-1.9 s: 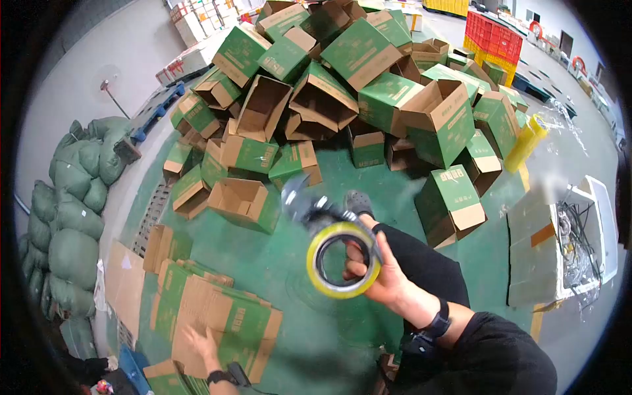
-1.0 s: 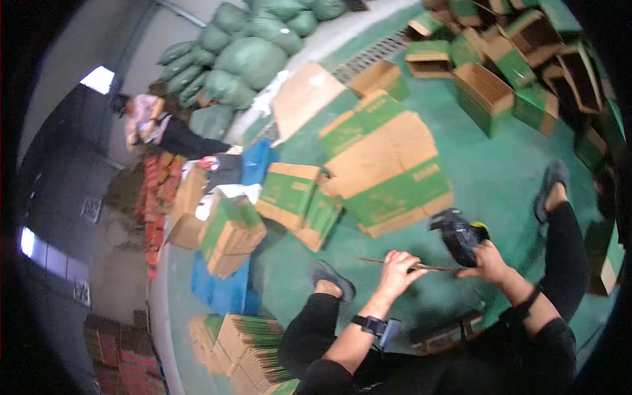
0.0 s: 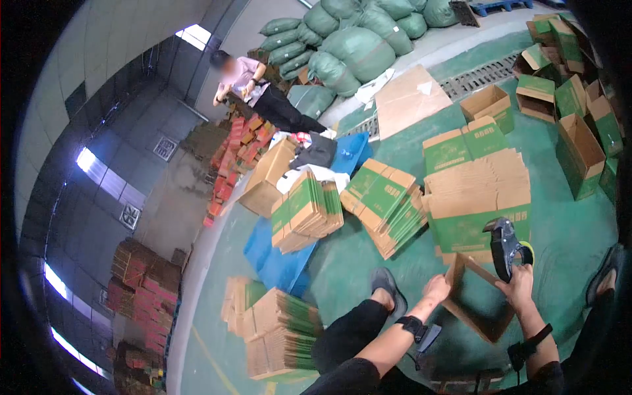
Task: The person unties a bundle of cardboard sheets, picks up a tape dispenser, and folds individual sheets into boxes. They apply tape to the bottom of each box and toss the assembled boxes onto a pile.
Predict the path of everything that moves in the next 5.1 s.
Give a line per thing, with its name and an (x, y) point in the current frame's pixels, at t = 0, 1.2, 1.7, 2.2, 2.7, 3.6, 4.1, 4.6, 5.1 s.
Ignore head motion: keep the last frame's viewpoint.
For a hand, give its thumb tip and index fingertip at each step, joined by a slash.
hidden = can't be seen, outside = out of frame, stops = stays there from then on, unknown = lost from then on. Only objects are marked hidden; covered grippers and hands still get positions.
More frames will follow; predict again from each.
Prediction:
black tape dispenser with yellow tape roll: (508, 249) (511, 262) (491, 275) (485, 248) (432, 272) (554, 333) (537, 345) (597, 312) (572, 276)
green and brown cardboard box: (478, 298) (490, 304) (495, 300) (493, 298) (502, 301) (495, 299) (545, 272) hidden hidden
left hand: (447, 280)/(444, 272) (451, 294)/(446, 285) (470, 279)/(468, 267) (477, 319)/(487, 296) (479, 311)/(479, 293) (485, 272)/(470, 267) (575, 228)/(566, 205) (546, 207)/(543, 185) (479, 229)/(475, 199)
right hand: (499, 285)/(511, 274) (503, 294)/(509, 282) (496, 292)/(499, 285) (498, 277)/(494, 266) (417, 262)/(426, 253) (556, 343)/(557, 332) (554, 319)/(549, 319) unknown

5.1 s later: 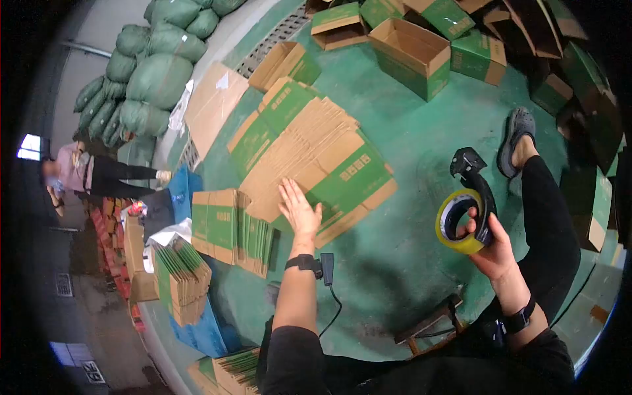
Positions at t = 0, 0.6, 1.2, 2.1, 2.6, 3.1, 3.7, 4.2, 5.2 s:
black tape dispenser with yellow tape roll: (468, 205) (406, 258) (414, 268) (353, 274) (374, 235) (361, 234) (298, 256) (299, 283) (443, 284)
green and brown cardboard box: (324, 186) (377, 300) (367, 304) (369, 281) (366, 283) (373, 274) (372, 267) (367, 279) (369, 270)
left hand: (318, 204)/(291, 180) (372, 310)/(370, 302) (323, 306)/(295, 297) (370, 279)/(362, 261) (372, 301)/(355, 282) (328, 268)/(311, 264) (373, 300)/(360, 280) (363, 301)/(362, 286) (338, 251)/(329, 250)
right hand: (495, 214)/(473, 212) (417, 299)/(422, 276) (411, 311)/(425, 289) (376, 276)/(369, 266) (378, 264)/(377, 250) (368, 268)/(362, 253) (334, 275)/(306, 263) (276, 277)/(281, 265) (413, 272)/(431, 265)

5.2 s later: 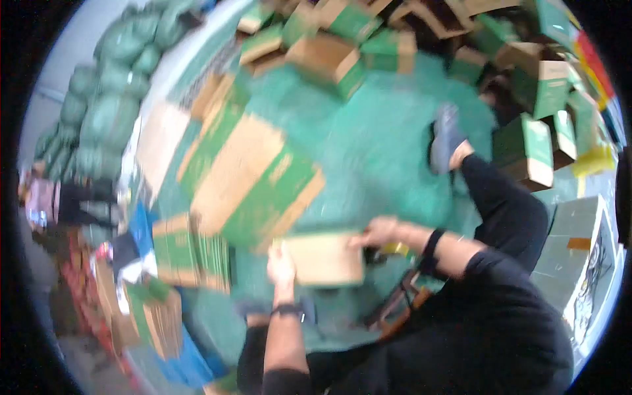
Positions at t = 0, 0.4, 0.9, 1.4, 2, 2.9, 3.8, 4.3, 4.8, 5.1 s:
black tape dispenser with yellow tape roll: (388, 253) (426, 107) (440, 90) (336, 164) (327, 200) (263, 229) (306, 257) (245, 248) (254, 274) (268, 272)
green and brown cardboard box: (318, 259) outside hidden hidden hidden hidden hidden hidden hidden hidden
green and brown cardboard box: (262, 193) (262, 193) (259, 185) (301, 252) (307, 259) (318, 263) (324, 253) (322, 248) (318, 254) (324, 246)
right hand: (354, 245)/(374, 239) (459, 110)/(439, 104) (480, 112)/(433, 105) (344, 226)/(352, 197) (339, 245)/(347, 219) (290, 240)/(285, 232) (316, 256)/(303, 247) (280, 259)/(255, 251) (234, 276)/(238, 264) (272, 274)/(267, 263)

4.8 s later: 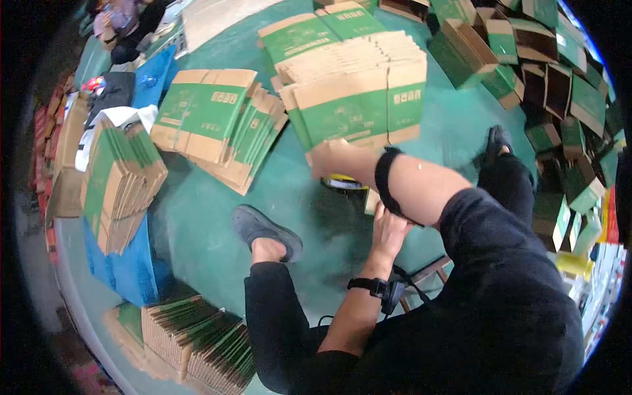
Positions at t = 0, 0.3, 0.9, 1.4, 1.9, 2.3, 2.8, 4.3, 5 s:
black tape dispenser with yellow tape roll: (343, 183) (426, 188) (497, 213) (507, 218) (557, 160) (523, 139) (468, 178) (438, 128) (436, 162)
green and brown cardboard box: (400, 197) (417, 195) (418, 193) (524, 151) hidden hidden hidden hidden hidden
green and brown cardboard box: (360, 109) (360, 109) (360, 109) (360, 109) (360, 109) (370, 108) (393, 212) (392, 214) (407, 207)
left hand: (412, 222)/(411, 206) (413, 225)/(414, 200) (400, 162)/(378, 168) (544, 116)/(535, 86) (424, 62)/(419, 31) (390, 103)/(388, 66) (432, 218)/(434, 211) (437, 231)/(412, 203) (392, 176)/(373, 163)
right hand: (314, 173)/(321, 161) (437, 192)/(427, 177) (500, 219)/(493, 211) (520, 191)/(502, 187) (572, 175)/(560, 161) (536, 150)/(522, 143) (472, 223)/(473, 198) (442, 172)/(449, 157) (434, 190)/(431, 173)

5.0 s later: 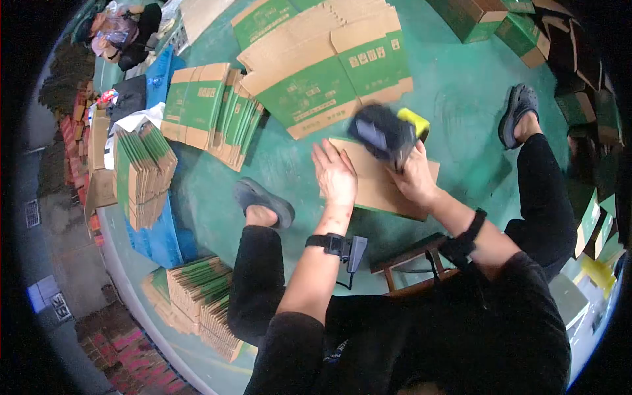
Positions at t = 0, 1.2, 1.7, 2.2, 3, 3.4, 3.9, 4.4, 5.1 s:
black tape dispenser with yellow tape roll: (389, 133) (301, 157) (464, 207) (443, 227) (575, 130) (520, 117) (446, 157) (465, 150) (363, 165)
green and brown cardboard box: (383, 180) (367, 177) (399, 185) (412, 189) hidden hidden hidden hidden hidden
green and brown cardboard box: (328, 77) (328, 77) (328, 77) (328, 77) (333, 65) (336, 100) (367, 185) (364, 180) (374, 182)
left hand: (344, 151)/(321, 139) (371, 210)/(375, 186) (366, 146)/(338, 134) (367, 132)/(346, 133) (336, 57)/(318, 19) (341, 107)/(335, 82) (386, 195)/(381, 186) (320, 185)/(297, 166) (422, 205)/(393, 167)
right hand: (387, 167)/(381, 147) (277, 150)/(289, 143) (485, 226)/(478, 208) (426, 197)/(431, 198) (601, 164)/(575, 131) (546, 148)/(518, 132) (444, 218)/(454, 185) (450, 198)/(460, 173) (391, 167)/(387, 156)

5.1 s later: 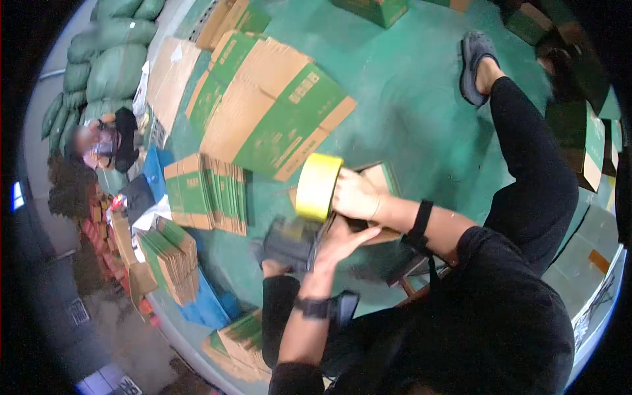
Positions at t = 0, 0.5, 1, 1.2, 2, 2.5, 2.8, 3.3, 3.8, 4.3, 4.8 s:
black tape dispenser with yellow tape roll: (306, 212) (336, 163) (333, 202) (342, 170) (270, 222) (393, 215) (437, 191) (471, 144) (475, 70) (419, 69) (393, 182)
green and brown cardboard box: (351, 207) (351, 209) (362, 195) (359, 192) (369, 194) (362, 193) (354, 196) (369, 35) hidden hidden hidden
green and brown cardboard box: (281, 118) (281, 118) (281, 118) (281, 118) (281, 118) (281, 118) (281, 118) (281, 118) (280, 117) (320, 177) (352, 227)
left hand: (374, 226)/(344, 197) (315, 233)/(306, 228) (303, 203)/(284, 200) (342, 226)/(321, 206) (357, 233)/(344, 213) (321, 202)/(299, 200) (313, 185)/(300, 195) unknown
right hand: (332, 204)/(325, 195) (359, 187)/(357, 177) (341, 203)/(325, 187) (342, 191)/(332, 178) (251, 227)/(254, 215) (424, 229)/(410, 211) (439, 196)/(434, 185) (481, 117)/(470, 105) (525, 89)/(485, 81) (415, 147)/(415, 128) (394, 231)/(409, 200)

